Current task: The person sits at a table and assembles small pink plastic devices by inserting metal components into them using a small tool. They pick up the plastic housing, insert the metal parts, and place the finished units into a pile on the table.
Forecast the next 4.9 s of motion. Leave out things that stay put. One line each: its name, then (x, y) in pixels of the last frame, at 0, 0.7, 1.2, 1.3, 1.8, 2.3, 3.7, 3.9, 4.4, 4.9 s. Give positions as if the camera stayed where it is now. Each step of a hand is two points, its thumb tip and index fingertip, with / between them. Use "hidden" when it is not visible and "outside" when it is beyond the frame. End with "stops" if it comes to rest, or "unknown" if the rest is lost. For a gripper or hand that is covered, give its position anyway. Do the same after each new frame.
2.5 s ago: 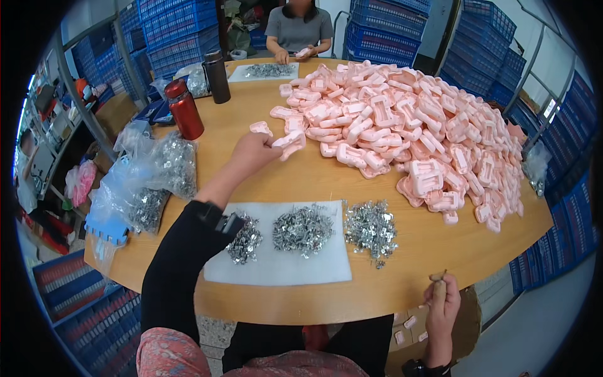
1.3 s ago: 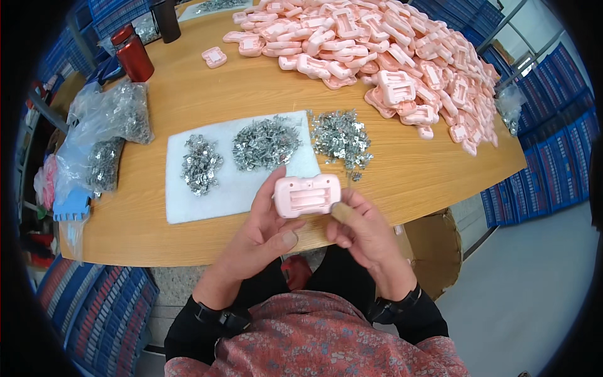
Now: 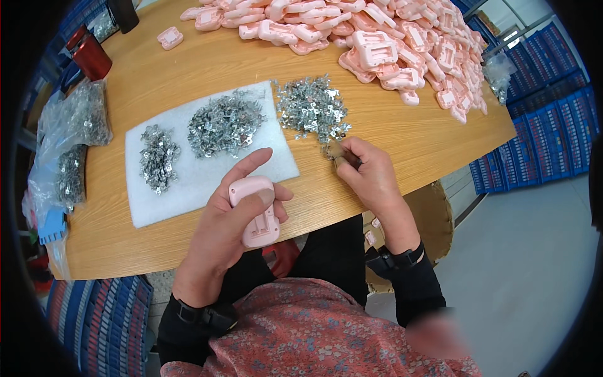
pink plastic housing: (255, 213) (297, 153) (296, 157) (295, 158) (299, 145) (296, 163) (283, 191) (276, 191) (260, 198) (263, 199)
small screwdriver-like tool: (347, 156) (341, 150) (342, 151) (342, 151) (341, 158) (352, 160) (336, 156) (331, 162) (291, 184) (276, 180)
small metal battery contact: (328, 151) (319, 153) (323, 153) (322, 153) (325, 152) (332, 161) (315, 161) (305, 170) (268, 184) (259, 184)
left hand: (269, 192)/(271, 165) (313, 158)/(314, 138) (319, 156)/(316, 132) (318, 156)/(317, 132) (317, 151)/(317, 133) (325, 157)/(320, 139) (281, 149)/(302, 152) (258, 154)/(295, 158) (238, 161)/(284, 160) (240, 158)/(282, 163)
right hand: (340, 162)/(341, 153) (334, 165)/(336, 148) (330, 161)/(329, 158) (330, 160)/(328, 157) (332, 162)/(336, 155) (340, 168)/(340, 162) (320, 163)/(316, 164) (311, 177)/(313, 170) (289, 193)/(284, 178) (288, 189)/(281, 176)

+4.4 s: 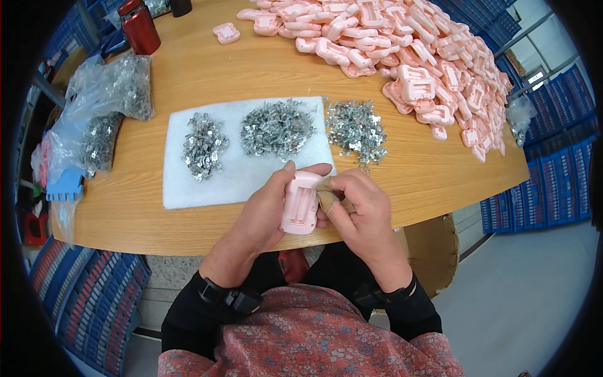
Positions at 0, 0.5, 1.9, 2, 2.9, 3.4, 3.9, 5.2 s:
pink plastic housing: (301, 203) (303, 204) (306, 209) (307, 209) (303, 206) (299, 211) (304, 209) (315, 220)
small screwdriver-like tool: (335, 193) (322, 188) (321, 193) (327, 191) (353, 183) (337, 197) (320, 193) (353, 180)
small metal battery contact: (315, 190) (305, 189) hidden hidden (328, 185) (309, 196) hidden hidden
left hand: (288, 164)/(328, 171) (289, 162)/(325, 174) (299, 168)/(322, 192) (300, 167)/(323, 191) (294, 166)/(328, 183) (292, 173)/(329, 180) (297, 171)/(323, 183) (303, 192)/(313, 188)
right hand: (331, 202)/(331, 187) (330, 198)/(328, 185) (328, 202)/(330, 190) (330, 204)/(333, 191) (342, 193)/(339, 188) (327, 205)/(323, 192) (324, 201)/(325, 186) (322, 196)/(326, 193)

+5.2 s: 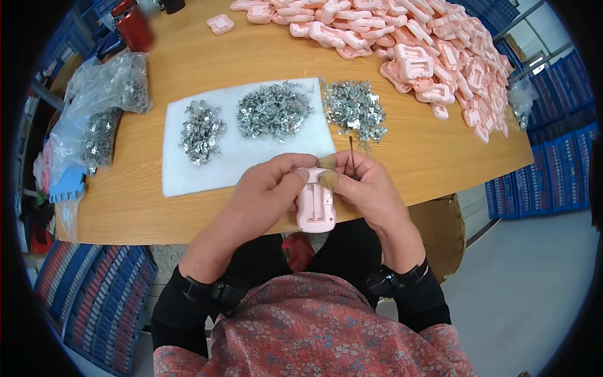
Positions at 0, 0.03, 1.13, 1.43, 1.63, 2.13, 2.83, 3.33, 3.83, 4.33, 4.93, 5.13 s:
pink plastic housing: (316, 200) (317, 201) (273, 188) (265, 181) (264, 177) (267, 183) (302, 179) (290, 209) (228, 198) stops
small screwdriver-like tool: (352, 157) (353, 158) (342, 157) (351, 158) (351, 164) (331, 183) (331, 212) (340, 188) (308, 141) (313, 145) (310, 147) (307, 149)
left hand: (302, 170)/(313, 168) (305, 175)/(314, 170) (280, 162)/(306, 164) (275, 159)/(310, 160) (272, 157)/(308, 154) (284, 160)/(305, 155) (293, 163)/(300, 152) (300, 207)/(311, 177) (228, 175)/(252, 164) (232, 177)/(247, 160) (207, 157)/(249, 159) (205, 157)/(248, 159)
right hand: (321, 174)/(325, 172) (322, 175)/(326, 173) (303, 172)/(313, 164) (316, 172)/(319, 159) (321, 172)/(321, 161) (300, 195)/(293, 172) (300, 211)/(320, 181) (312, 202)/(303, 185) (302, 147)/(298, 134) (310, 151)/(307, 137) (308, 154)/(304, 142) (308, 158)/(302, 147)

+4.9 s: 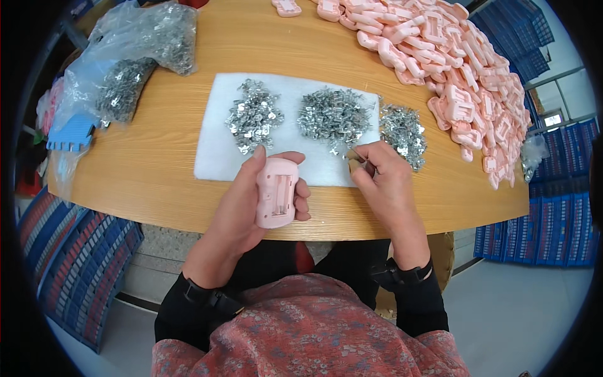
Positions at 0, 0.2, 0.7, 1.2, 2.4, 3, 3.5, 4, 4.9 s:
pink plastic housing: (277, 193) (276, 192) (277, 191) (266, 193) (277, 200) (278, 214) (276, 214) (274, 210) (275, 208)
small screwdriver-like tool: (361, 162) (357, 163) (361, 166) (347, 162) (368, 160) (306, 138) (376, 152) (369, 160) (345, 144)
left hand: (261, 147)/(302, 160) (258, 146)/(300, 159) (246, 145)/(298, 158) (240, 145)/(294, 158) (251, 152)/(306, 169) (289, 203)/(309, 187) (288, 202)/(307, 188) (286, 197)/(303, 182) (288, 195)/(303, 181)
right hand: (357, 168)/(356, 155) (355, 171)/(352, 159) (355, 171)/(355, 157) (349, 170)/(349, 156) (367, 167)/(367, 154) (318, 145)/(315, 135) (367, 161)/(368, 147) (369, 167)/(371, 158) (343, 152)/(349, 147)

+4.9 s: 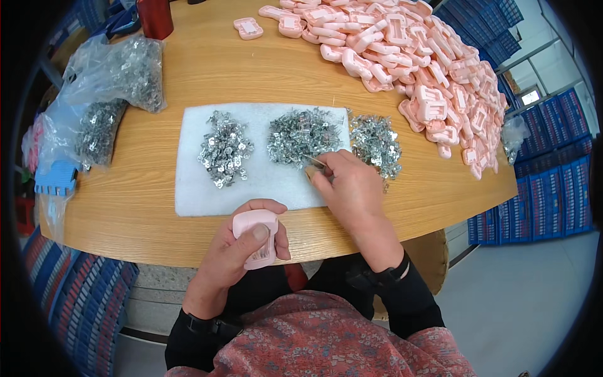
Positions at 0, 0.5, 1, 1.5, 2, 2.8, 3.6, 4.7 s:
small screwdriver-like tool: (318, 164) (343, 166) (335, 174) (353, 163) (342, 170) (319, 159) (346, 159) (321, 137)
right hand: (317, 172)/(323, 166) (340, 175)/(341, 163) (330, 180)/(329, 168) (351, 180)/(355, 170) (346, 184)/(347, 173) (319, 169)/(330, 169) (339, 163)/(342, 149) (313, 144)/(305, 128)

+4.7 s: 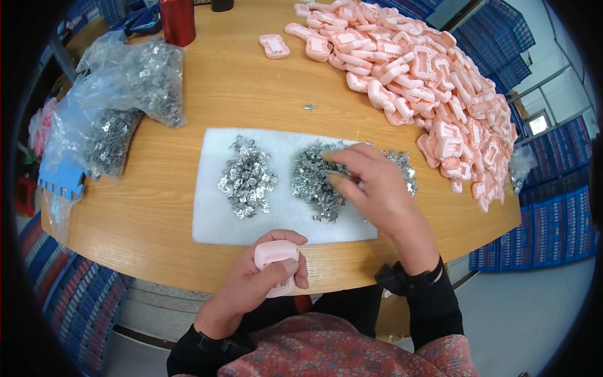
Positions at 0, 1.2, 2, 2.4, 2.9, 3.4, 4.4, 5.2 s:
pink plastic housing: (277, 267) (281, 268) (284, 269) (284, 268) (281, 266) (275, 260) (263, 261) (263, 259)
small screwdriver-like tool: (347, 174) (290, 144) (295, 173) (271, 138) (283, 129) (309, 189) (287, 195) (420, 234)
left hand: (293, 262)/(302, 241) (296, 266)/(307, 244) (300, 268)/(311, 245) (297, 265)/(310, 247) (296, 265)/(305, 242) (288, 258)/(296, 230) (268, 252)/(273, 226) (268, 247)/(270, 220)
right hand: (338, 180)/(332, 163) (303, 159)/(298, 146) (310, 185)/(307, 176) (273, 144)/(273, 134) (275, 147)/(281, 146) (303, 197)/(309, 187) (303, 204)/(309, 197) (412, 236)/(416, 227)

